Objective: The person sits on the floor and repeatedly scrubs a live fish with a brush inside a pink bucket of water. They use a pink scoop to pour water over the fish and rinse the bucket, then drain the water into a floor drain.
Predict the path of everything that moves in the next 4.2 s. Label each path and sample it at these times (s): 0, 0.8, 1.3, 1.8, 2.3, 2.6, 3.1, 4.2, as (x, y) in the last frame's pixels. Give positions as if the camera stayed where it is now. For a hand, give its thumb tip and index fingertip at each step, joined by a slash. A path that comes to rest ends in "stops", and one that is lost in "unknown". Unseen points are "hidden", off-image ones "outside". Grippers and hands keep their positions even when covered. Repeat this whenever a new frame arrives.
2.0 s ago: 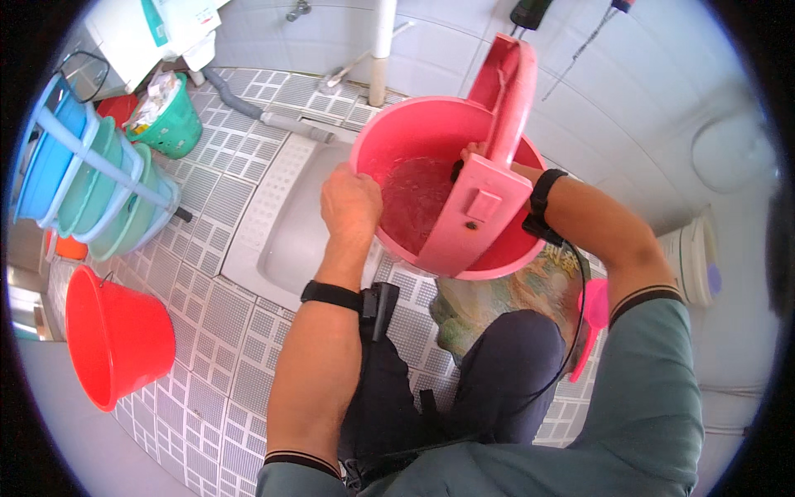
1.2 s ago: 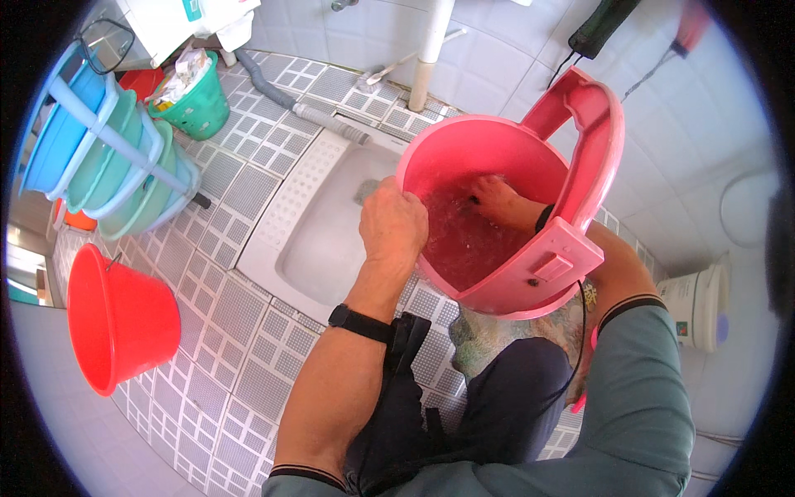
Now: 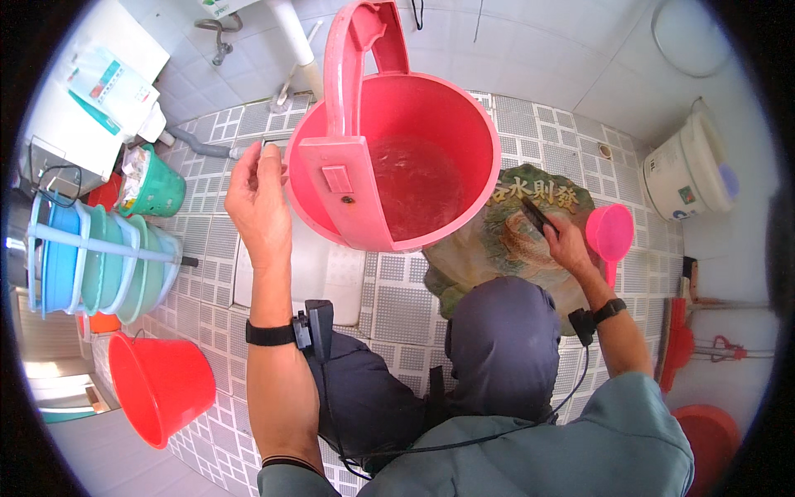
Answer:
pink bucket with handle: (395, 159) (369, 164) (380, 159) (369, 160) stops
black scrub brush: (538, 217) (363, 169) hidden hidden hidden hidden hidden hidden
left hand: (270, 147)/(259, 143) (300, 152)/(281, 144) (312, 178)/(293, 161) stops
right hand: (545, 225)/(546, 212) (397, 174)/(371, 175) (378, 192)/(368, 194) (457, 181)/(450, 185) (448, 206)/(442, 210) (404, 202)/(400, 204) (415, 215)/(412, 219) (423, 205)/(423, 209)

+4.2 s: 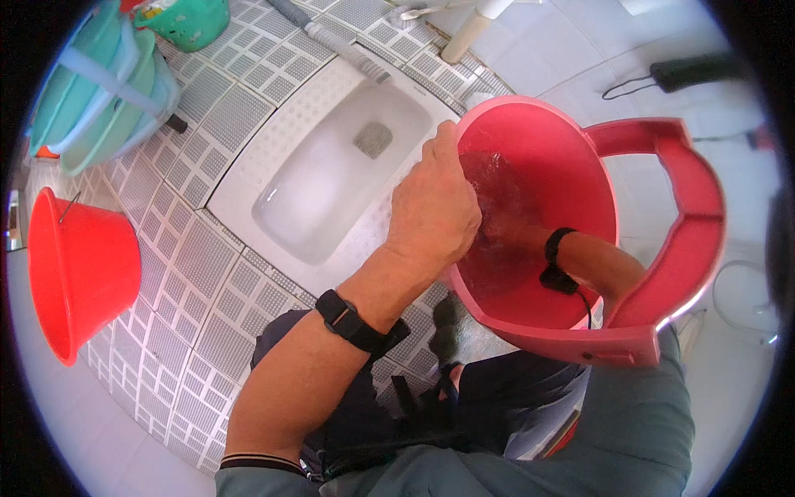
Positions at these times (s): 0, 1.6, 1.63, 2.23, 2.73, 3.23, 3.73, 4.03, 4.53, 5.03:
pink bucket with handle: (539, 226) (572, 316) (574, 321) (592, 337) (525, 228) (515, 215) (536, 246) (541, 258) (525, 249) (497, 230)
black scrub brush: hidden (622, 324) (626, 326) (537, 329) (526, 336) (526, 336) (526, 336) (526, 336) (526, 336) hidden
left hand: (459, 173)/(450, 125) (647, 247)/(584, 195) (649, 262)/(586, 203) (610, 337)/(616, 284) (603, 291)/(598, 274) (598, 273)/(590, 248) (590, 276)/(563, 235) (551, 257)/(517, 216) (429, 173)/(416, 153) (358, 138)/(345, 125)
right hand: (486, 242)/(480, 242) (613, 273)/(607, 254) (614, 275)/(606, 256) (532, 318)/(535, 314) (599, 244)/(589, 255) (602, 239)/(603, 247) (643, 233)/(641, 243) (653, 242)/(649, 252) (631, 208)/(629, 223) (588, 166)/(588, 186)

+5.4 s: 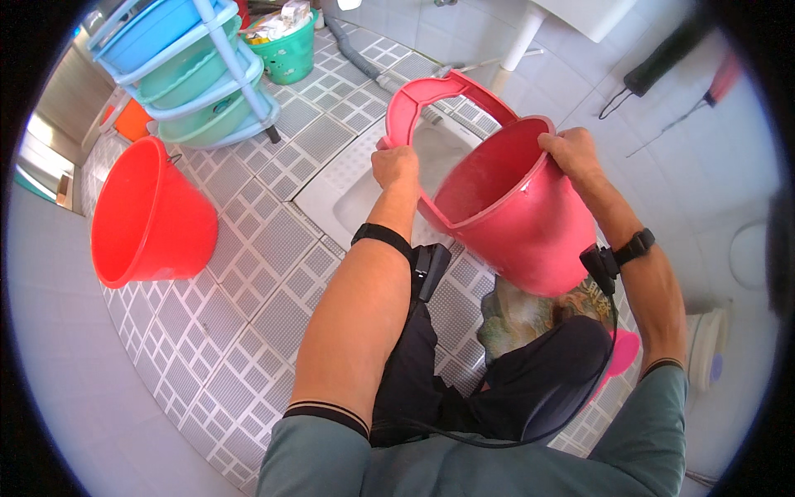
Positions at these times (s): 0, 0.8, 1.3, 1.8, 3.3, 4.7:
pink bucket with handle: (512, 201) (496, 200) (493, 197) (489, 194) (606, 253) (567, 207)
left hand: (396, 146)/(396, 148) (385, 163)/(361, 167) (388, 169)/(360, 169) (381, 175)/(351, 177) (593, 261)/(588, 217) (548, 149)/(521, 120)
right hand: (547, 136)/(552, 150) (500, 116)/(514, 125) (488, 105)/(498, 112) (476, 105)/(487, 109) (656, 287)/(646, 305) (607, 268)/(592, 268)

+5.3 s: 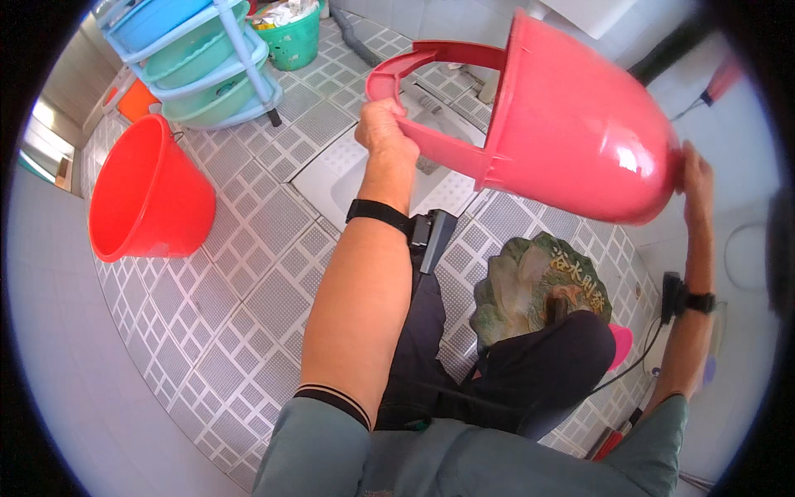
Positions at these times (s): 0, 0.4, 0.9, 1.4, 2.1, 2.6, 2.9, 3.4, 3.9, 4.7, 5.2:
pink bucket with handle: (571, 127) (557, 92) (536, 92) (560, 148) (498, 113) (286, 199) (224, 239) (200, 271) (203, 272) (379, 157) (379, 157)
white long-handled toilet brush: hidden hidden hidden hidden (554, 156) (554, 156) (554, 156) (554, 156) (538, 154) (577, 206) (565, 200)
left hand: (396, 100)/(388, 98) (372, 109)/(368, 104) (351, 110)/(350, 102) (374, 90)/(366, 82) (376, 51)/(355, 22) (156, 167)/(138, 145) (110, 255)/(88, 241) (113, 340)/(102, 347) (107, 327)/(112, 335) (510, 141)/(515, 106) (517, 155)/(518, 135)
right hand: (685, 137)/(676, 161) (690, 69)/(684, 97) (672, 58)/(662, 84) (628, 179)/(618, 195) (564, 280)/(554, 280) (579, 283)/(568, 284) (576, 245)/(567, 252) (579, 198)/(581, 193) (562, 190)/(564, 174) (594, 255)/(590, 239) (587, 245)/(581, 231)

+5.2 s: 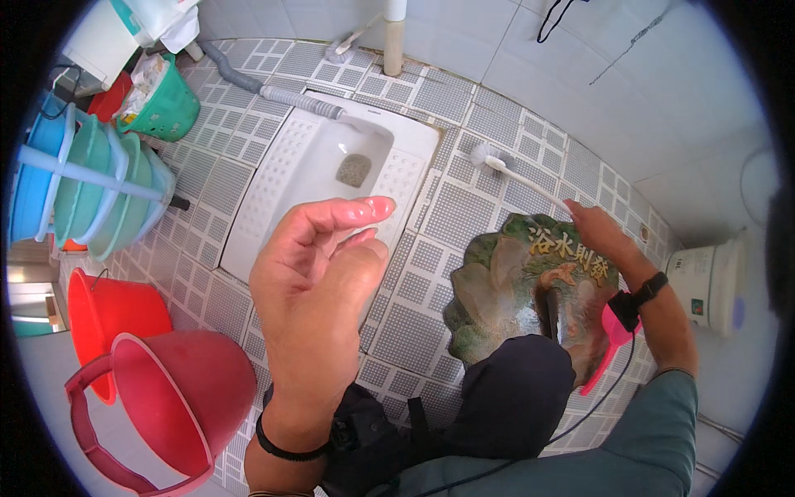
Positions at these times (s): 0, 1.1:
white long-handled toilet brush: (528, 183) (514, 232)
left hand: (382, 245)/(376, 202) (344, 192)/(350, 169)
right hand: (573, 217)/(562, 199) (571, 268)/(559, 236)

